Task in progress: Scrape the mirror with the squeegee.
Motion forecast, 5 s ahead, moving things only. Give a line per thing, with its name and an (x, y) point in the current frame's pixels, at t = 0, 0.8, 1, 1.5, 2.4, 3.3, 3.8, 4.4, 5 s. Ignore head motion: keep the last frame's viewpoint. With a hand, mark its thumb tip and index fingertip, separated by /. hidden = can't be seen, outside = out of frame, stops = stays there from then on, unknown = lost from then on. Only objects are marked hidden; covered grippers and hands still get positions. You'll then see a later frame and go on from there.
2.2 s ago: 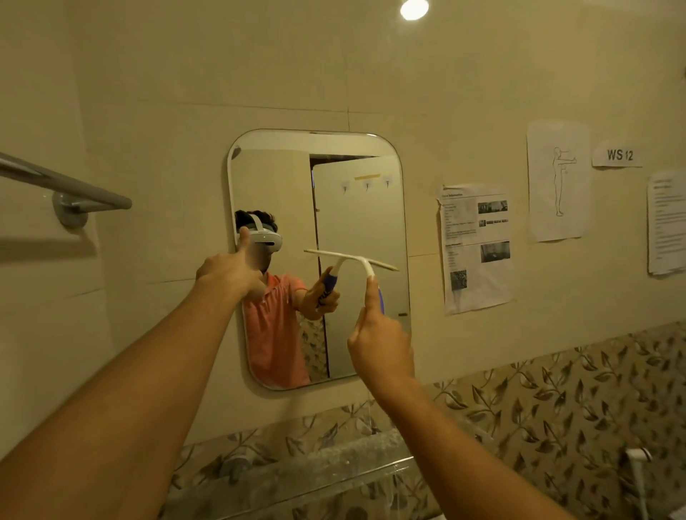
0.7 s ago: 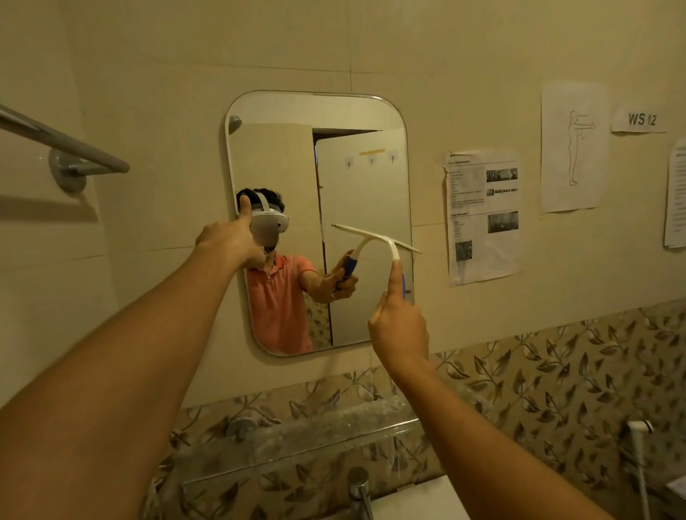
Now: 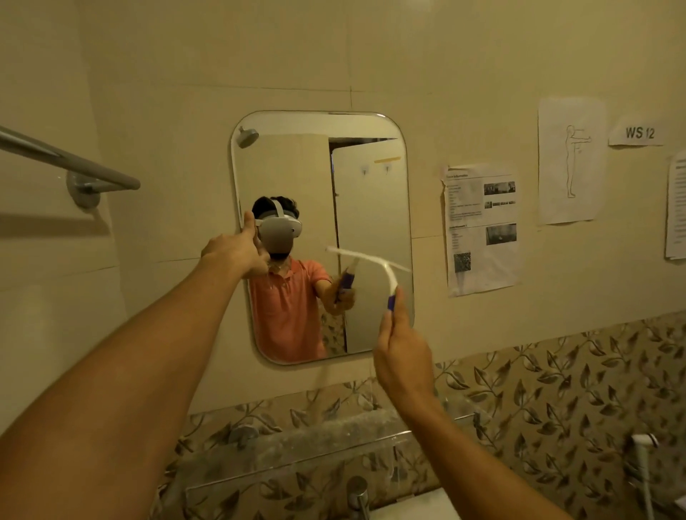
white squeegee with blue handle: (390, 274) (336, 161) (342, 201) (352, 283) (325, 173) (304, 237) (308, 311) (287, 212) (280, 263)
left hand: (259, 262)/(248, 209) (255, 265)/(243, 207) (256, 271)/(243, 210) (259, 270)/(244, 215) (246, 272)/(243, 219) (243, 272)/(238, 230) (234, 277)/(237, 240) (214, 266)/(215, 218) (217, 270)/(213, 221)
right hand: (385, 313)/(401, 281) (336, 198)/(345, 154) (344, 240)/(355, 198) (359, 334)/(366, 282) (327, 209)/(334, 169) (308, 280)/(312, 230) (322, 365)/(319, 310) (286, 261)/(294, 245) (303, 326)/(291, 272)

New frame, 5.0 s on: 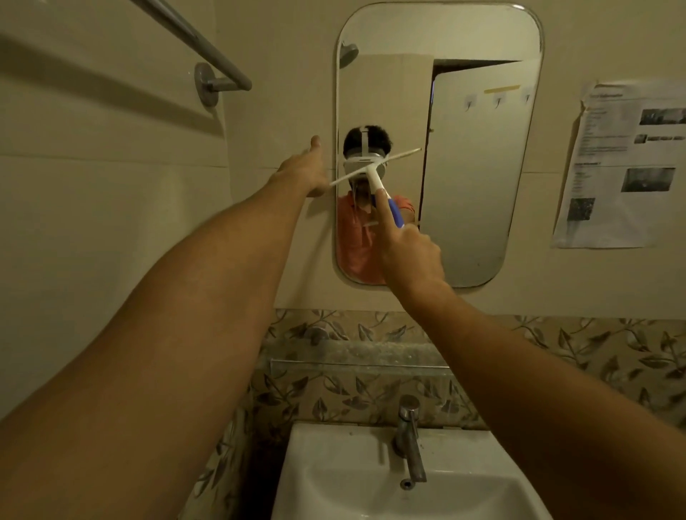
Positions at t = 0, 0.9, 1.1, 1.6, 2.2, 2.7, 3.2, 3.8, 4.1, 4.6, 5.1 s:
white squeegee with blue handle: (375, 178) (409, 145) (393, 98) (394, 133) (398, 209) (400, 240) (404, 274) (381, 223) (372, 226) (396, 262) (413, 272)
left hand: (313, 181)/(314, 132) (326, 175)/(317, 133) (314, 174)/(300, 130) (321, 172)/(305, 130) (333, 184)/(333, 139) (341, 193)/(339, 151) (340, 205)/(343, 163) (335, 187)/(339, 168) (339, 187)/(341, 159) (338, 201)/(340, 161) (338, 201)/(341, 160)
right hand: (388, 246)/(385, 188) (413, 187)/(429, 145) (396, 145)/(413, 95) (404, 184)/(413, 132) (415, 267)/(421, 217) (417, 296)/(424, 249) (421, 328)/(430, 284) (407, 258)/(404, 215) (401, 266)/(393, 225) (423, 306)/(421, 267) (442, 318)/(442, 278)

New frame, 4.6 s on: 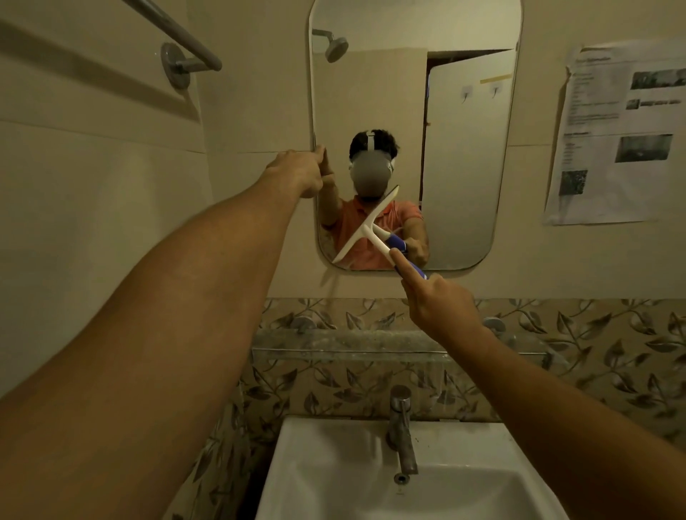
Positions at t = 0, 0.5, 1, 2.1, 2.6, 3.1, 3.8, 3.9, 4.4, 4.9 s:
white squeegee with blue handle: (376, 240) (396, 252) (428, 234) (429, 232) (428, 236) (387, 133) (411, 235) (416, 244) (410, 41) (390, 71)
left hand: (317, 181)/(318, 141) (316, 181)/(319, 140) (318, 180)/(319, 141) (318, 185)/(320, 141) (318, 184)/(321, 142) (315, 176)/(320, 145) (318, 182)/(320, 142) (317, 182)/(321, 143) (315, 172)/(298, 127) (309, 175)/(294, 125)
right hand: (407, 286)/(402, 243) (428, 299)/(425, 255) (458, 282)/(461, 239) (432, 283)/(452, 244) (434, 282)/(452, 244) (389, 182)/(406, 134) (430, 290)/(437, 245) (432, 294)/(442, 252) (413, 89)/(427, 35) (393, 134)/(409, 70)

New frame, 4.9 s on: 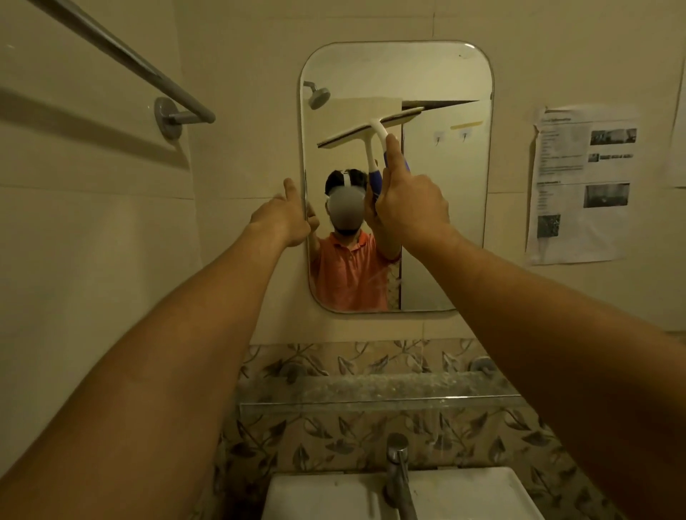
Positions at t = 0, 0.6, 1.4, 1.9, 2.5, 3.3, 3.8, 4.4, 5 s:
white squeegee with blue handle: (381, 131) (396, 230) (476, 48) (466, 90) (447, 193) (438, 84) (384, 59) (405, 200) (411, 254)
left hand: (301, 223)/(286, 175) (309, 235)/(294, 188) (304, 231)/(294, 183) (313, 230)/(298, 181) (311, 228)/(299, 181) (306, 224)/(300, 184) (304, 225)/(301, 185) stops
right hand: (384, 187)/(399, 131) (404, 283)/(414, 235) (481, 70)/(481, 48) (466, 116)/(476, 81) (445, 226)/(461, 194) (446, 106)/(449, 81) (385, 109)/(395, 52) (408, 243)/(421, 200) (423, 298)/(434, 255)

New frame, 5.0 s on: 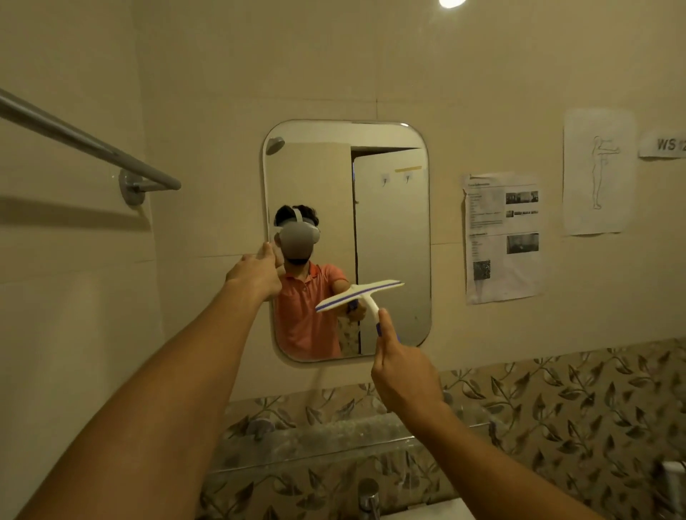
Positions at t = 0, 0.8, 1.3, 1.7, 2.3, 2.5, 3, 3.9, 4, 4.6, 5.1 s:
white squeegee with blue handle: (371, 303) (410, 158) (404, 237) (397, 288) (392, 334) (424, 290) (434, 252) (385, 353) (386, 351) (352, 257) (364, 298)
left hand: (267, 282)/(264, 239) (270, 280)/(266, 236) (283, 282)/(266, 237) (287, 283)/(265, 238) (286, 284)/(265, 237) (277, 282)/(265, 237) (283, 280)/(264, 238) (280, 286)/(266, 239) (278, 288)/(267, 239) (279, 288)/(267, 239) (275, 294)/(268, 241)
right hand: (383, 343)/(390, 304) (411, 182)/(419, 152) (402, 269)/(419, 240) (392, 327)/(412, 298) (387, 375)/(406, 345) (418, 323)/(434, 300) (425, 274)/(445, 257) (367, 383)/(393, 367) (371, 382)/(395, 366) (365, 306)/(371, 266) (388, 356)/(386, 314)

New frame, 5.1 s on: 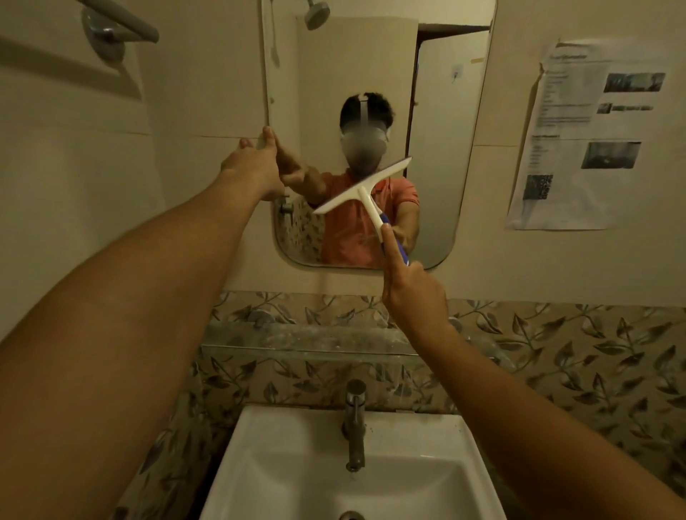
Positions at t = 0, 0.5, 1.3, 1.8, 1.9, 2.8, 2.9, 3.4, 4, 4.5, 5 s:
white squeegee with blue handle: (370, 204) (385, 247) (349, 234) (397, 255) (400, 257) (381, 249) (391, 255) (415, 267) (453, 279) (442, 287) (337, 235)
right hand: (389, 273)/(391, 225) (405, 308)/(413, 260) (395, 275)/(372, 232) (437, 300)/(423, 252) (439, 304)/(426, 255) (424, 296)/(410, 251) (431, 300)/(421, 257) (452, 314)/(446, 269) (489, 321)/(483, 280) (488, 333)/(480, 292) (376, 269)/(367, 229)

